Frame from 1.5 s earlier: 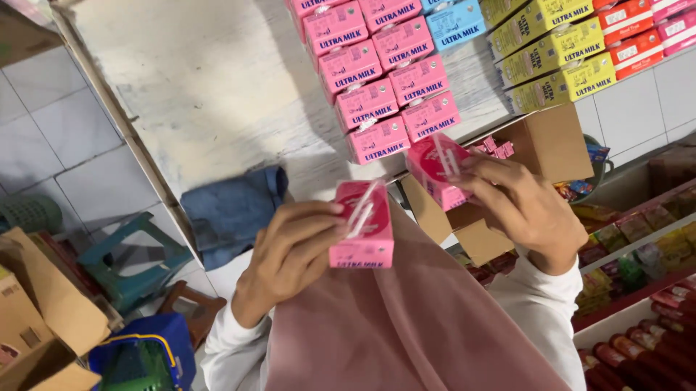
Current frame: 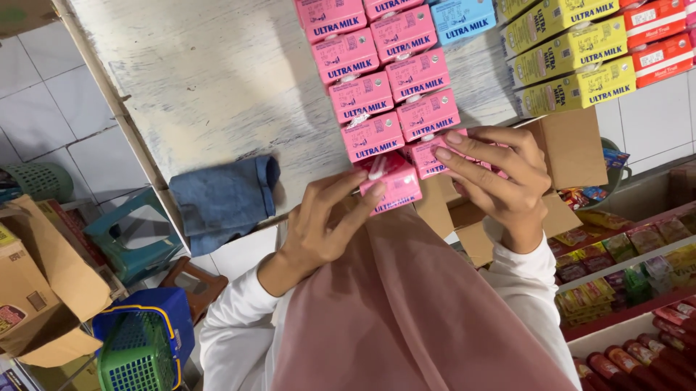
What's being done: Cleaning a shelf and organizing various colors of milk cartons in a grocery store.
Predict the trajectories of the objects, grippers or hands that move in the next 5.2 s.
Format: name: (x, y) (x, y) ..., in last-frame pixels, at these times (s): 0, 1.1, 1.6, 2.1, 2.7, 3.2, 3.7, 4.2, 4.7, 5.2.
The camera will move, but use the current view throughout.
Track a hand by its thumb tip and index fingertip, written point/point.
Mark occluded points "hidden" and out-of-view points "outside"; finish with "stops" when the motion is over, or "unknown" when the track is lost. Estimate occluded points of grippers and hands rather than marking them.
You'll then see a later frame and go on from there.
blue cleaning cloth: (224, 202) (256, 226) (363, 231) (257, 135) (260, 28) (120, 98) outside (98, 24) (187, 154) (203, 202)
left hand: (357, 191)/(381, 184) (229, 240)/(226, 214) (187, 190)/(155, 138) (115, 90)/(53, 35) (104, 98)/(85, 34) (73, 100)/(111, 38) (103, 105)/(119, 43) (115, 108)/(146, 61) (109, 86)/(115, 26) (183, 145)/(170, 110)
right hand: (448, 163)/(441, 147) (485, 290)/(503, 269) (334, 226)/(354, 180) (281, 164)/(279, 120) (273, 60)/(280, 32) (155, 131)/(136, 66) outside (140, 60)/(117, 12) (207, 186)/(198, 155) (232, 227)/(214, 194)

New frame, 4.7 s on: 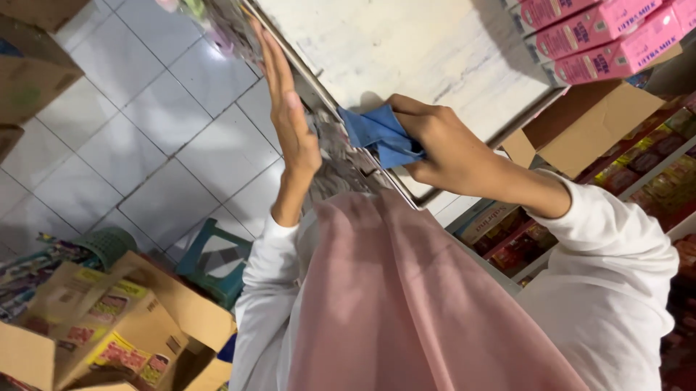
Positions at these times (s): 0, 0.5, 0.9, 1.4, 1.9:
blue cleaning cloth: (381, 135) (410, 172) (439, 191) (496, 152) (522, 182)
left hand: (288, 99)/(270, 44) (339, 140)/(317, 112) (320, 112)/(322, 104) (272, 84)/(263, 63) (396, 199)/(370, 157)
right hand: (399, 161)/(385, 134) (440, 188)/(414, 164) (467, 209)/(440, 182) (502, 192)/(451, 166) (492, 202)/(476, 178)

